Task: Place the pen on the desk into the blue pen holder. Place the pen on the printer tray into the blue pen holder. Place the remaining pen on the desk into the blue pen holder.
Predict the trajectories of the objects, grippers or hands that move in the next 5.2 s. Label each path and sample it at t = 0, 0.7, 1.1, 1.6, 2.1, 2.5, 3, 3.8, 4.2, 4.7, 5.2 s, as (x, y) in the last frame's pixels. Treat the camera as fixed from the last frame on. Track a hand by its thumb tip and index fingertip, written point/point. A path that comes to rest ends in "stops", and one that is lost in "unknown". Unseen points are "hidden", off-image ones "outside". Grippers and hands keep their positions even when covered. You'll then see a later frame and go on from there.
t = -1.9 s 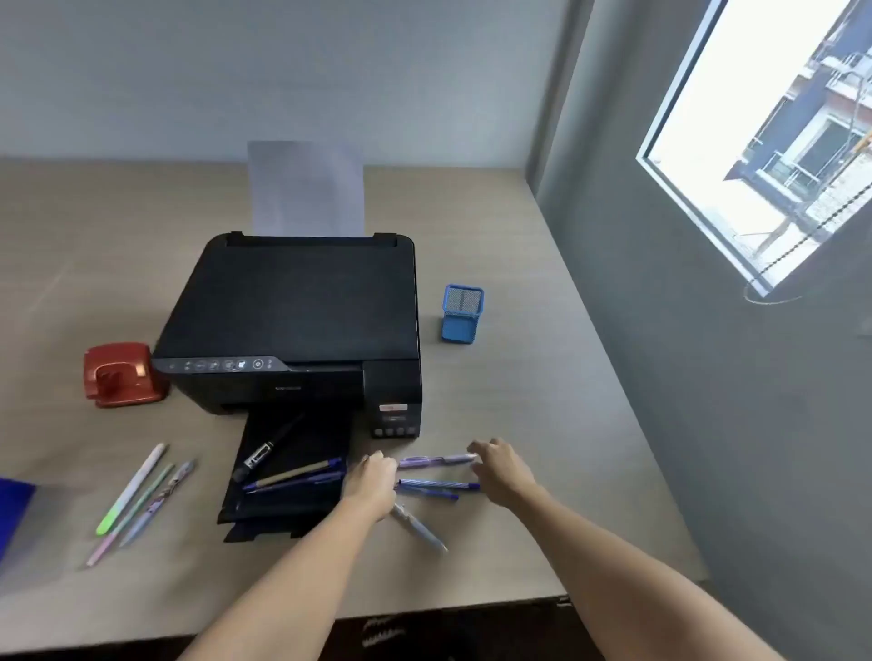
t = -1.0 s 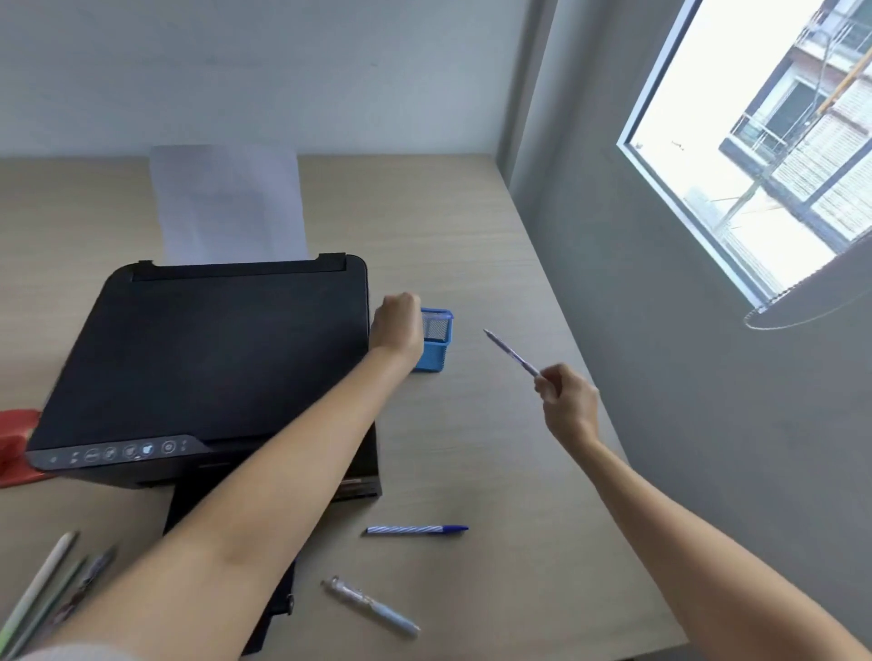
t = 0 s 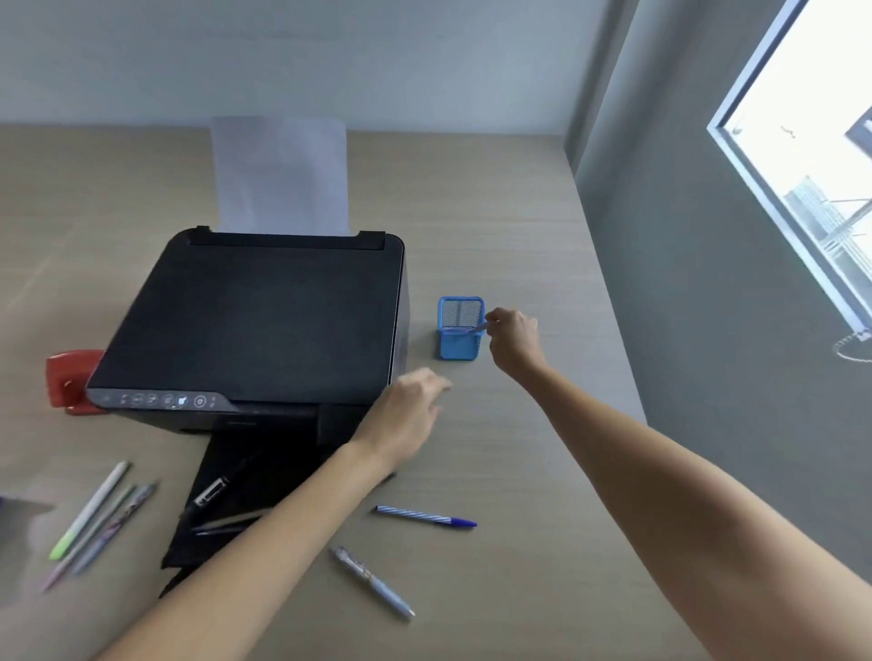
blue and white striped pen: (425, 517) (473, 479) (513, 332) hidden hidden hidden hidden hidden hidden hidden hidden
light blue pen: (372, 582) (442, 476) hidden hidden hidden hidden hidden hidden hidden hidden hidden
tan pen with blue cap: (234, 519) (234, 519) (234, 519) (234, 519) (234, 519) (237, 488) (257, 490) (488, 299) (473, 306) hidden hidden
black marker: (219, 485) (219, 485) (219, 485) (219, 485) (226, 469) (230, 506) (256, 529) (432, 273) (439, 318) (388, 317) (304, 314)
blue ballpoint pen: (229, 530) (229, 530) (229, 530) (229, 530) (229, 530) (229, 530) (278, 523) (430, 286) hidden hidden hidden
left hand: (434, 404)/(446, 386) (421, 478)/(414, 489) (446, 330)/(442, 322) (388, 476)/(394, 473) (212, 481)/(207, 463) (208, 530)/(202, 513) (198, 566)/(209, 538) (398, 298)/(414, 296) (436, 324)/(432, 332) (328, 265)/(338, 274) (55, 512)/(51, 527)
right hand: (505, 327)/(489, 322) (497, 488)/(502, 489) (548, 356)/(547, 360) (488, 369)/(480, 355) (290, 501)/(290, 500) (294, 505)/(299, 488) (319, 502)/(327, 514) (523, 302)/(523, 309) (500, 296)/(502, 300) (396, 258)/(392, 254) (91, 472)/(87, 483)

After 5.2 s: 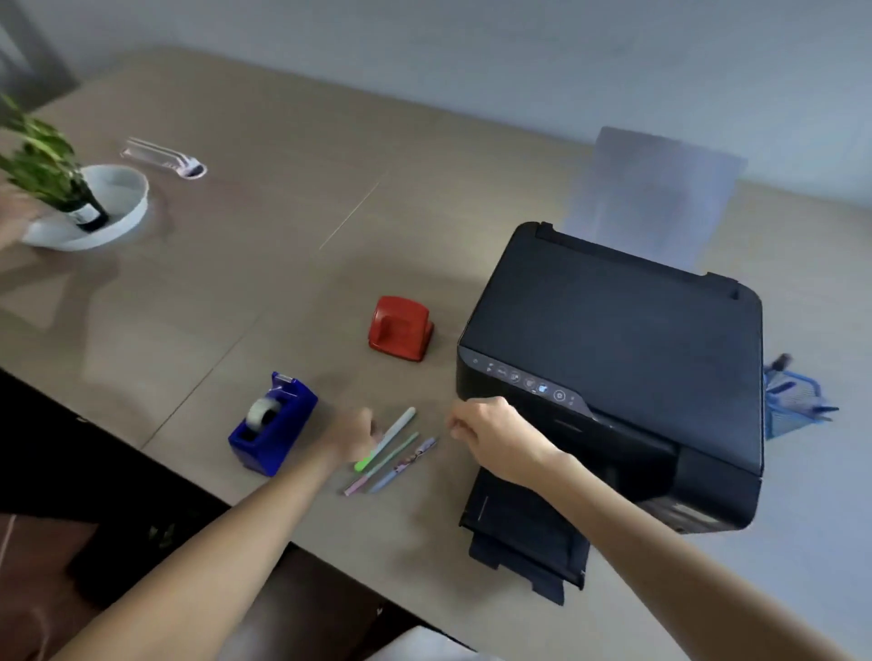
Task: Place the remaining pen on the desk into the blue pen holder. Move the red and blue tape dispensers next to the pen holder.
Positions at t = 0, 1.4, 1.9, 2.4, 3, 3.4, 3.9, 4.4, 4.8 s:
pair of green pastel pens: (383, 451) (639, 281) (800, 393) hidden hidden hidden hidden hidden hidden
pink and blue patterned pen: (403, 465) (824, 353) (863, 393) (810, 399) hidden hidden hidden hidden hidden
blue tape dispenser: (272, 425) (272, 425) (272, 425) (272, 425) (272, 425) (272, 425) (285, 420) (308, 383) (613, 330)
red hole punch: (401, 328) (401, 328) (401, 328) (401, 328) (401, 328) (401, 328) (393, 328) (399, 282) (769, 206)
left hand: (375, 434)/(368, 445) (625, 293)/(638, 264) (805, 359)/(816, 368) (782, 388)/(804, 376) (730, 309)/(726, 301) (321, 390)/(297, 359) (273, 429)/(277, 416) (313, 387)/(293, 389) (639, 343)/(640, 323)
right hand: (464, 425)/(459, 433) outside outside (852, 406)/(817, 393) (843, 306)/(818, 300) (474, 287)/(461, 286) (406, 324)/(425, 311) (414, 274)/(419, 275) (806, 209)/(828, 211)

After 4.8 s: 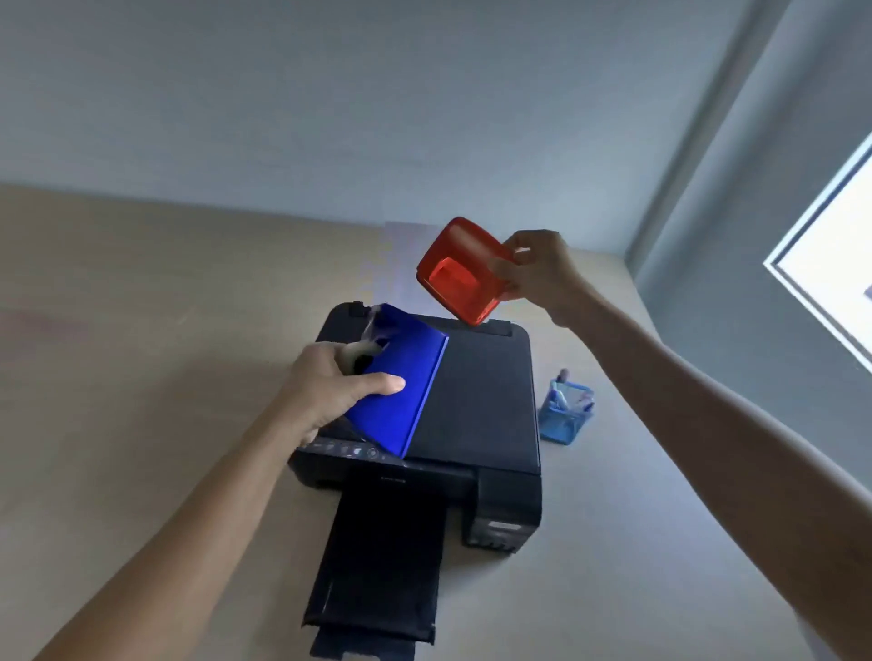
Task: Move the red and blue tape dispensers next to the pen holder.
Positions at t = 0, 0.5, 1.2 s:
blue tape dispenser: (396, 382) (579, 492) (551, 466)
red hole punch: (466, 270) (693, 379) (625, 423)
left hand: (400, 388)/(396, 372) (626, 492)/(600, 475) (597, 458)/(572, 446)
right hand: (492, 268)/(500, 269) (713, 377)/(717, 381) (641, 427)/(642, 431)

